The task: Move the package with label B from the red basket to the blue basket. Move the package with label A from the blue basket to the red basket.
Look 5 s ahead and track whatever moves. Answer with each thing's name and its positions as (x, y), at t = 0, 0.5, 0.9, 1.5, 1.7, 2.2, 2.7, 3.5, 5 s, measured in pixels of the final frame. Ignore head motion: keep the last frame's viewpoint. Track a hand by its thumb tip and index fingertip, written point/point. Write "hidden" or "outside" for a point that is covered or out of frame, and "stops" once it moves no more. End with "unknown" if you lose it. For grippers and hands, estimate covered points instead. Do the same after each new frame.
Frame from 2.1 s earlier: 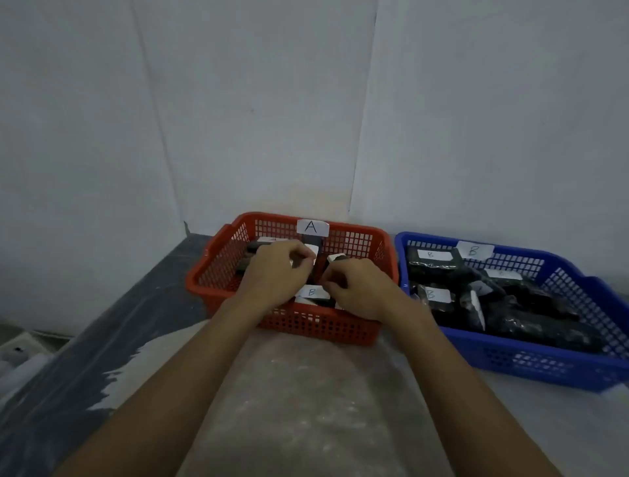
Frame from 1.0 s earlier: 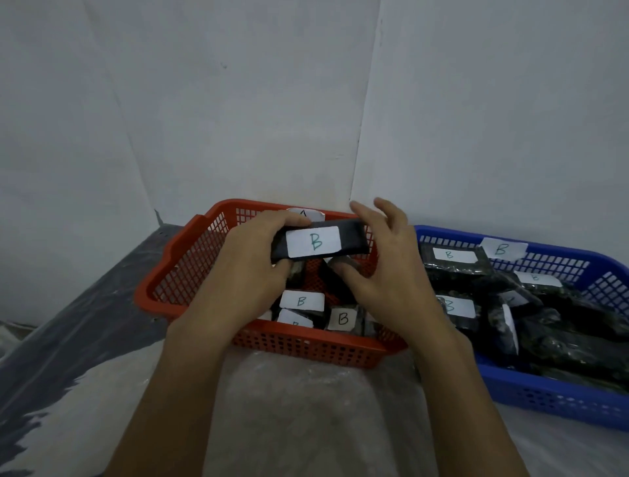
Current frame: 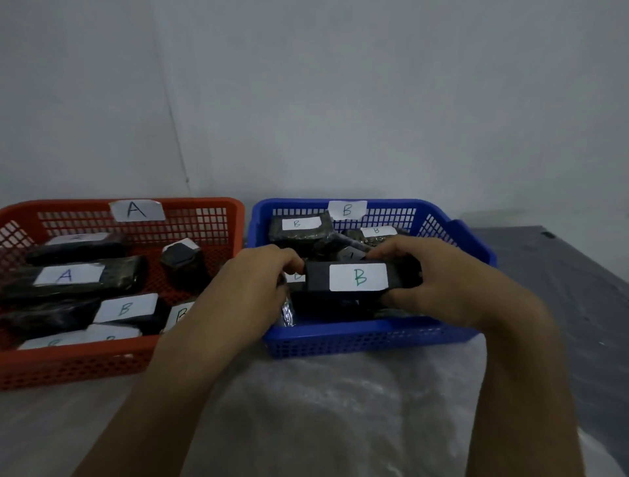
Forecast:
long black package labeled B: (359, 278) (369, 316) stops
flat wrapped package labeled A: (286, 310) (285, 307) (284, 309) (304, 270) (298, 243) (235, 250) (101, 232) (74, 248) (74, 248)
shiny wrapped package labeled B: (49, 317) (49, 317) (49, 317) (49, 317) (49, 317) (49, 317) (49, 317) (49, 317) (309, 273)
left hand: (288, 282)/(310, 254) (270, 287)/(312, 271) (286, 287)/(310, 277) (293, 260)/(301, 237) (279, 228)/(284, 215) (121, 273)/(141, 275) (41, 305)/(71, 294) outside/(13, 274) (284, 273)/(282, 250)
right hand: (380, 301)/(365, 258) (366, 290)/(348, 276) (350, 275)/(335, 263) (334, 256)/(320, 244) (328, 238)/(315, 230) (267, 245)/(249, 235) (123, 222)/(122, 219) (99, 316)/(105, 298) (365, 247)/(346, 247)

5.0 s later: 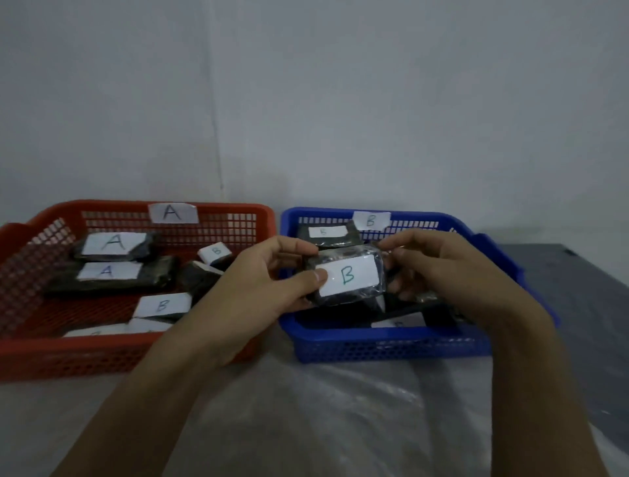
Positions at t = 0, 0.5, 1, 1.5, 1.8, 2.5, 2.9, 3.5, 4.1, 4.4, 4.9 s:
shiny wrapped package labeled B: (346, 275) (333, 319) stops
square wrapped package labeled A: (374, 293) (374, 293) (378, 293) (367, 253) (329, 242) (178, 234) (106, 217) (100, 230) stops
shiny wrapped package labeled B: (95, 330) (95, 330) (95, 330) (95, 330) (95, 330) (95, 330) (95, 330) (108, 329) (89, 284) (119, 249) (295, 238)
left hand: (323, 274)/(320, 252) (334, 304)/(332, 287) (391, 275)/(354, 279) (357, 250)/(346, 240) (315, 241)/(306, 223) (79, 284)/(115, 279) (58, 286)/(84, 275) (101, 332)/(118, 310) (107, 246)/(111, 244) (112, 207)/(124, 209) (202, 205)/(226, 218)
right hand: (397, 253)/(379, 253) (410, 257)/(396, 256) (411, 259)/(399, 256) (414, 228)/(396, 223) (369, 218)/(347, 205) (190, 225)/(196, 207) (113, 212)/(123, 199) (156, 263)/(139, 260) (133, 260)/(132, 237) (143, 235)/(134, 223) (316, 225)/(306, 219)

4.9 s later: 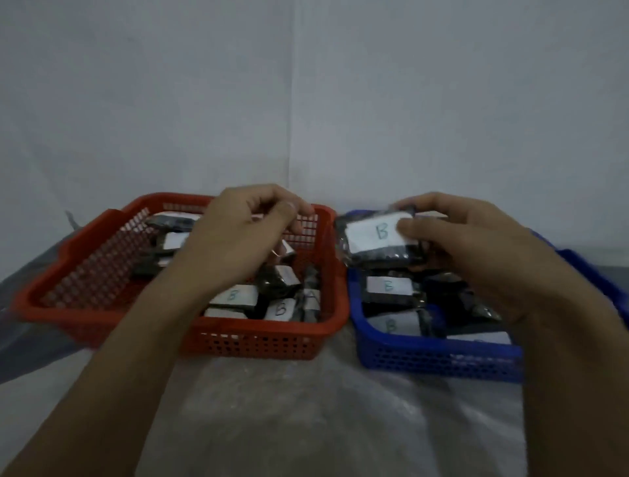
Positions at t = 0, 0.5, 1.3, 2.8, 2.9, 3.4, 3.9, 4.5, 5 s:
shiny wrapped package labeled B: (378, 237) (390, 299) hidden hidden hidden (394, 295) stops
long dark package labeled A: hidden hidden hidden (507, 257) (503, 253) (262, 219) (207, 208) (233, 223) (221, 215)
left hand: (288, 199)/(310, 213) (369, 280)/(386, 278) (474, 308)/(486, 299) (528, 280)/(516, 223) (525, 273)/(517, 221) (254, 240)/(245, 191) (179, 219)/(178, 177) (224, 211)/(241, 204) (283, 254)/(276, 235)
right hand: (398, 226)/(388, 220) (404, 278)/(393, 273) (527, 307)/(507, 302) (569, 240)/(557, 236) (565, 238)/(553, 231) (372, 233)/(353, 221) (230, 268)/(216, 262) (286, 251)/(264, 238) (306, 241)/(289, 228)

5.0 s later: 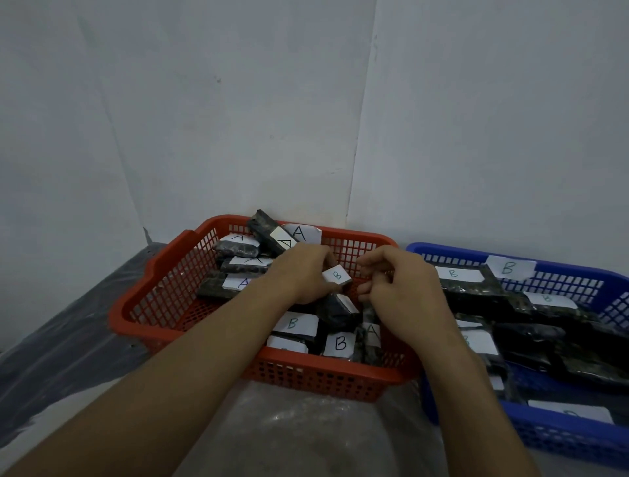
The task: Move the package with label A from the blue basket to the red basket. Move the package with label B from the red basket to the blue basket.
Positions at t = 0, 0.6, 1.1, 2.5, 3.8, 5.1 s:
tiny package labeled B: (336, 276) (354, 260) (525, 275) (531, 363) stops
oblong glossy package labeled A: (529, 333) (529, 333) (529, 333) (563, 286) (267, 255) (244, 302)
left hand: (343, 285)/(335, 264) (349, 279)/(354, 239) (454, 293)/(472, 288) (526, 346)/(535, 327) (267, 263)/(264, 257) (291, 317)/(292, 317)
right hand: (373, 277)/(357, 262) (372, 243)/(360, 240) (544, 271)/(531, 269) (574, 281)/(566, 266) (353, 291)/(342, 269) (343, 311)/(320, 302)

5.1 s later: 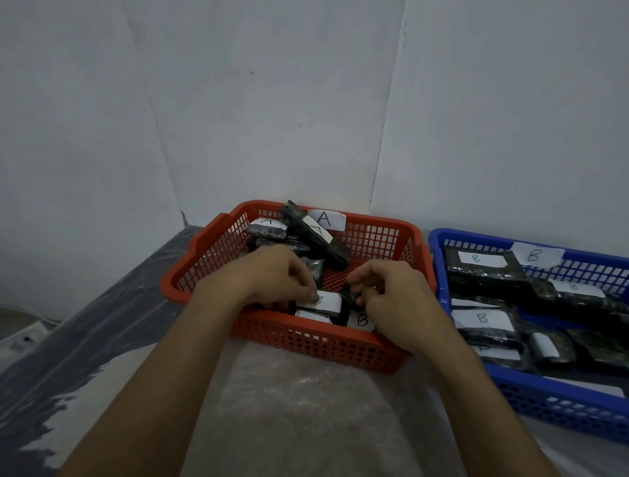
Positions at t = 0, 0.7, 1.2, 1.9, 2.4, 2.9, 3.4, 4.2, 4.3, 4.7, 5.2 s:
small black package labeled B: (322, 303) (328, 274) (412, 251) (546, 302) (543, 307) stops
small narrow package labeled A: hidden hidden hidden hidden hidden (558, 302) (532, 273) (300, 253) stops
thick black package labeled B: (313, 317) (313, 317) (313, 317) (313, 317) (313, 317) (313, 317) (313, 317) (313, 317) (313, 317) (331, 307) (354, 275)
left hand: (318, 294)/(319, 294) (322, 255)/(329, 255) (358, 223)/(375, 225) (522, 316)/(541, 323) (519, 313)/(537, 321) (523, 313)/(541, 321) (545, 272)/(524, 252) (289, 239)/(288, 225) (288, 240)/(288, 227) (339, 314)/(340, 285) (370, 265)/(381, 248)
right hand: (365, 290)/(345, 280) (353, 265)/(342, 266) (427, 245)/(417, 244) (586, 301)/(582, 291) (577, 347)/(536, 321) (590, 310)/(563, 302) (555, 285)/(538, 286) (354, 298)/(340, 293) (370, 290)/(351, 290) (399, 282)/(378, 270) (376, 260)/(370, 253)

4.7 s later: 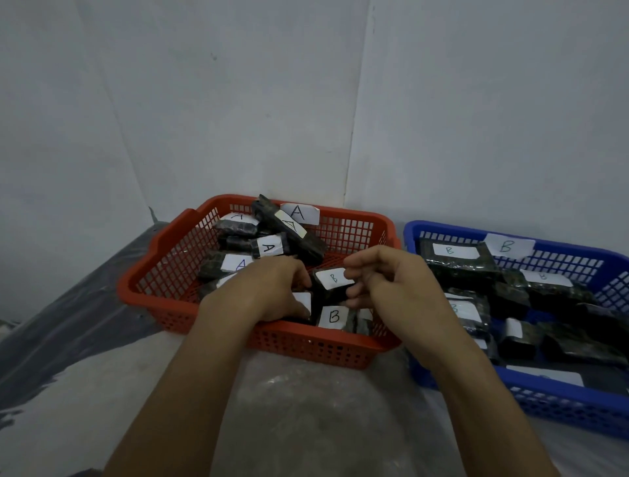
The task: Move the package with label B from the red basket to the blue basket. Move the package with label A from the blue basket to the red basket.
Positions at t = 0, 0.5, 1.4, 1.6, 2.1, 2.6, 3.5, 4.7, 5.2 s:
small black package labeled B: (511, 299) (511, 299) (511, 299) (511, 299) (511, 299) (513, 288) (538, 281) hidden hidden
thick black package labeled B: (301, 304) (318, 272) (535, 256) outside (566, 296) (572, 298) (584, 301) (594, 308) (594, 314)
left hand: (309, 312)/(311, 281) (335, 261)/(347, 243) (444, 274)/(480, 278) (540, 312)/(574, 324) (515, 309)/(540, 319) (499, 310)/(526, 317) (515, 261)/(532, 252) (568, 320)/(582, 283) (576, 336)/(576, 293)
right hand: (368, 277)/(345, 266) (342, 256)/(336, 248) (570, 226)/(535, 237) outside (587, 285)/(595, 299) (511, 297)/(502, 279) (533, 302)/(550, 258) outside outside

